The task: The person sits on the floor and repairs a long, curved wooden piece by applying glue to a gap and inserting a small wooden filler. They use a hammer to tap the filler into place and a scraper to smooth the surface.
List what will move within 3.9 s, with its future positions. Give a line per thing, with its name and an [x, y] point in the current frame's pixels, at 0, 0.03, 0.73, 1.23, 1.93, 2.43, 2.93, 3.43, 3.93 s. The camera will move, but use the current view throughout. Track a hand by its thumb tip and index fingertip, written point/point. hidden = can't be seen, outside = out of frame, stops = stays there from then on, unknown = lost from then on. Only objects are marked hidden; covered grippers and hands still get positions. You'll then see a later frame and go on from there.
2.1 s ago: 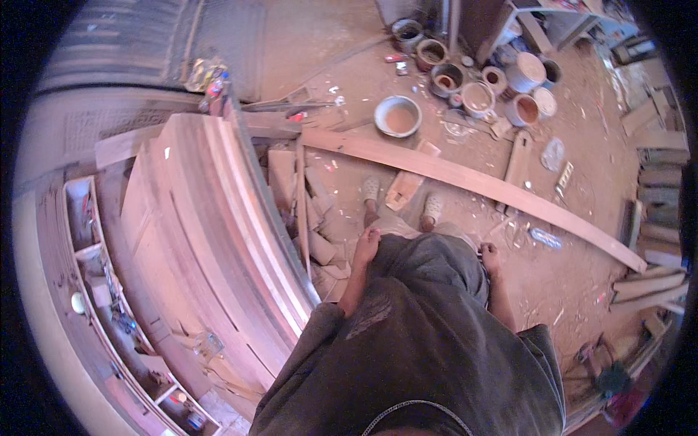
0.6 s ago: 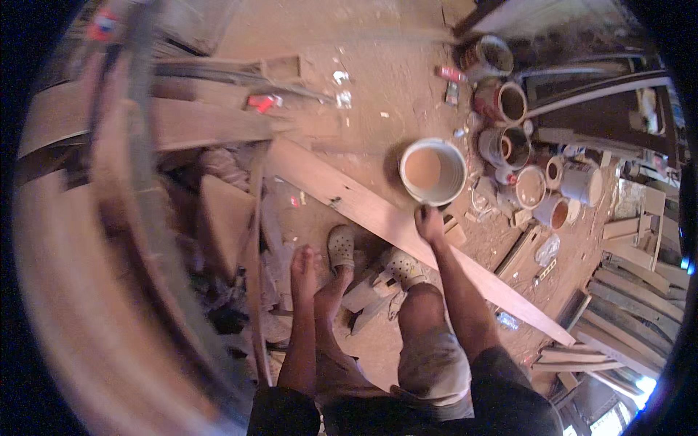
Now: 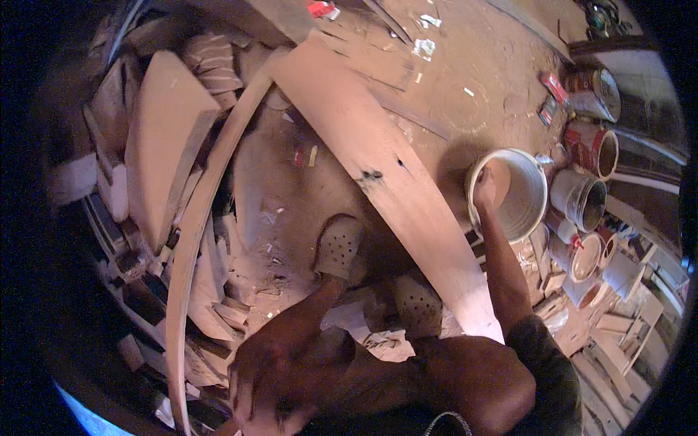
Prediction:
left hand: [326, 376]/[302, 337] [324, 384]/[298, 345] [308, 401]/[264, 362] [310, 411]/[274, 376] [309, 405]/[272, 371] [312, 410]/[274, 377] [297, 407]/[258, 378] [295, 410]/[259, 379] [297, 415]/[261, 384]
right hand: [476, 174]/[481, 164] [476, 175]/[481, 164] [475, 172]/[479, 166] [468, 171]/[469, 170] [480, 169]/[474, 181] [494, 132]/[491, 159] [406, 119]/[402, 151] unknown

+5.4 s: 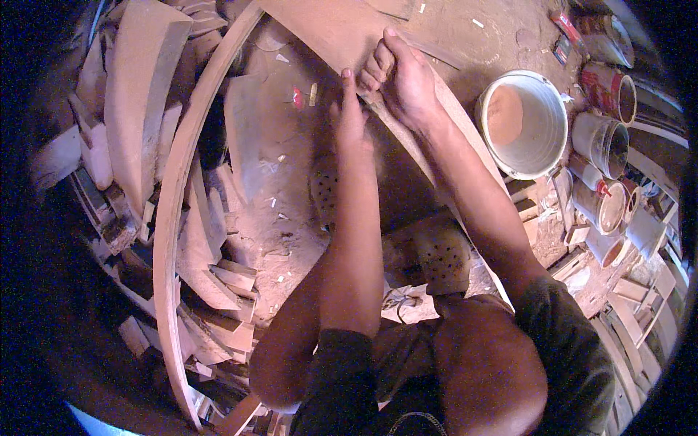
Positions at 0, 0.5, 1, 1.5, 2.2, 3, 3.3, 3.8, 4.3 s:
left hand: [342, 73]/[353, 72] [341, 71]/[356, 74] [343, 70]/[351, 82] [344, 69]/[353, 78] [341, 71]/[339, 88] [344, 71]/[350, 75] stops
right hand: [389, 30]/[388, 63] [386, 30]/[384, 65] [399, 25]/[404, 57] [460, 31]/[468, 63] [415, 27]/[417, 55] [439, 26]/[443, 54] [445, 23]/[445, 49] [435, 23]/[434, 54] [473, 30]/[479, 56]

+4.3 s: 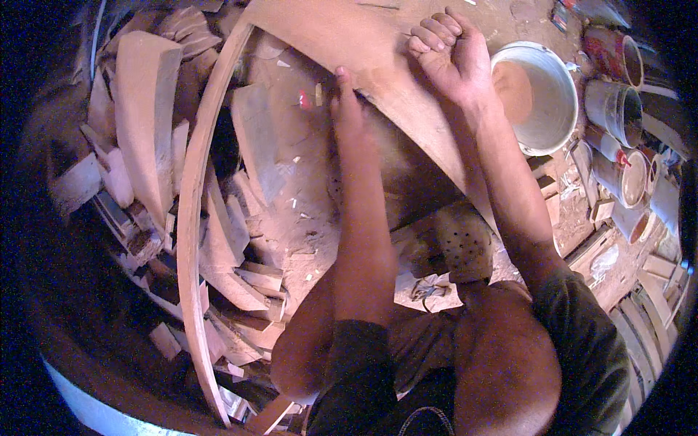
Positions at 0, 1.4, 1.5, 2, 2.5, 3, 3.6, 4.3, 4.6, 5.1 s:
right hand: [449, 6]/[459, 31] [372, 118]/[361, 81] [372, 118]/[363, 80] [364, 114]/[359, 68] [377, 131]/[370, 84] [359, 114]/[350, 73] [376, 132]/[365, 89] [375, 131]/[366, 82] [368, 129]/[359, 79] [368, 126]/[368, 72]

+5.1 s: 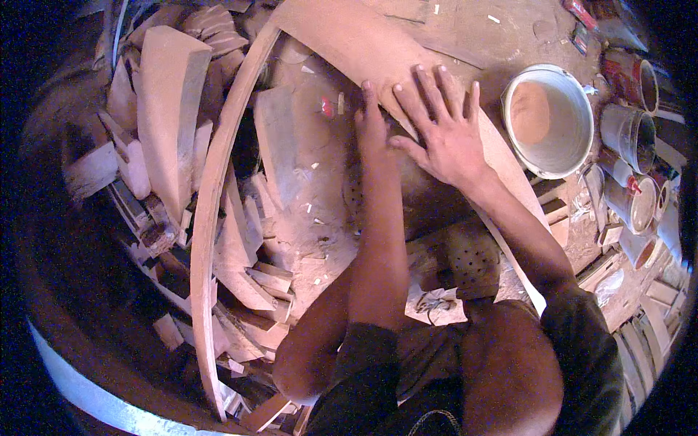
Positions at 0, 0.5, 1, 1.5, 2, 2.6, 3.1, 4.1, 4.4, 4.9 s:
flat dark scraper strip: [449, 51] [449, 51] [449, 51] [432, 47] [425, 39] [393, 139] [411, 125] [402, 127] [404, 109] [406, 99]
left hand: [364, 81]/[386, 83] [362, 82]/[369, 83] [364, 84]/[362, 84] [364, 83]/[371, 83] [373, 81]/[357, 81] [335, 102]/[355, 81] [320, 106]/[350, 80] [318, 106]/[350, 82] [319, 110]/[348, 86] [326, 105]/[351, 85]
right hand: [395, 140]/[399, 87] [427, 118]/[443, 72] [464, 49]/[466, 45] [453, 62]/[454, 45] [450, 52]/[454, 45] [448, 179]/[448, 141] [452, 177]/[431, 144] [449, 172]/[429, 141] [449, 164]/[428, 129] [451, 158]/[427, 123]

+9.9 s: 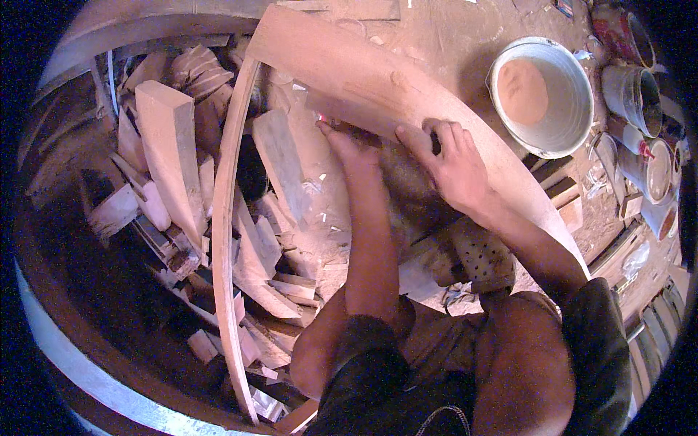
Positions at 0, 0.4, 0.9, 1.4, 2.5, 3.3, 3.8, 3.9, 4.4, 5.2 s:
flat dark scraper strip: [363, 118] [364, 119] [363, 105] [371, 101] [371, 113] [365, 105] [365, 99] [362, 114] [364, 109] [367, 95]
left hand: [317, 117]/[340, 91] [317, 116]/[340, 90] [321, 114]/[344, 93] [327, 112]/[349, 94] stops
right hand: [433, 161]/[403, 131] [432, 159]/[402, 131] [432, 153]/[403, 121] [433, 148]/[407, 119] [435, 154]/[410, 126] [432, 151]/[405, 122] [431, 150]/[404, 119] [429, 156]/[404, 126] [431, 149]/[405, 121] [430, 145]/[404, 115]

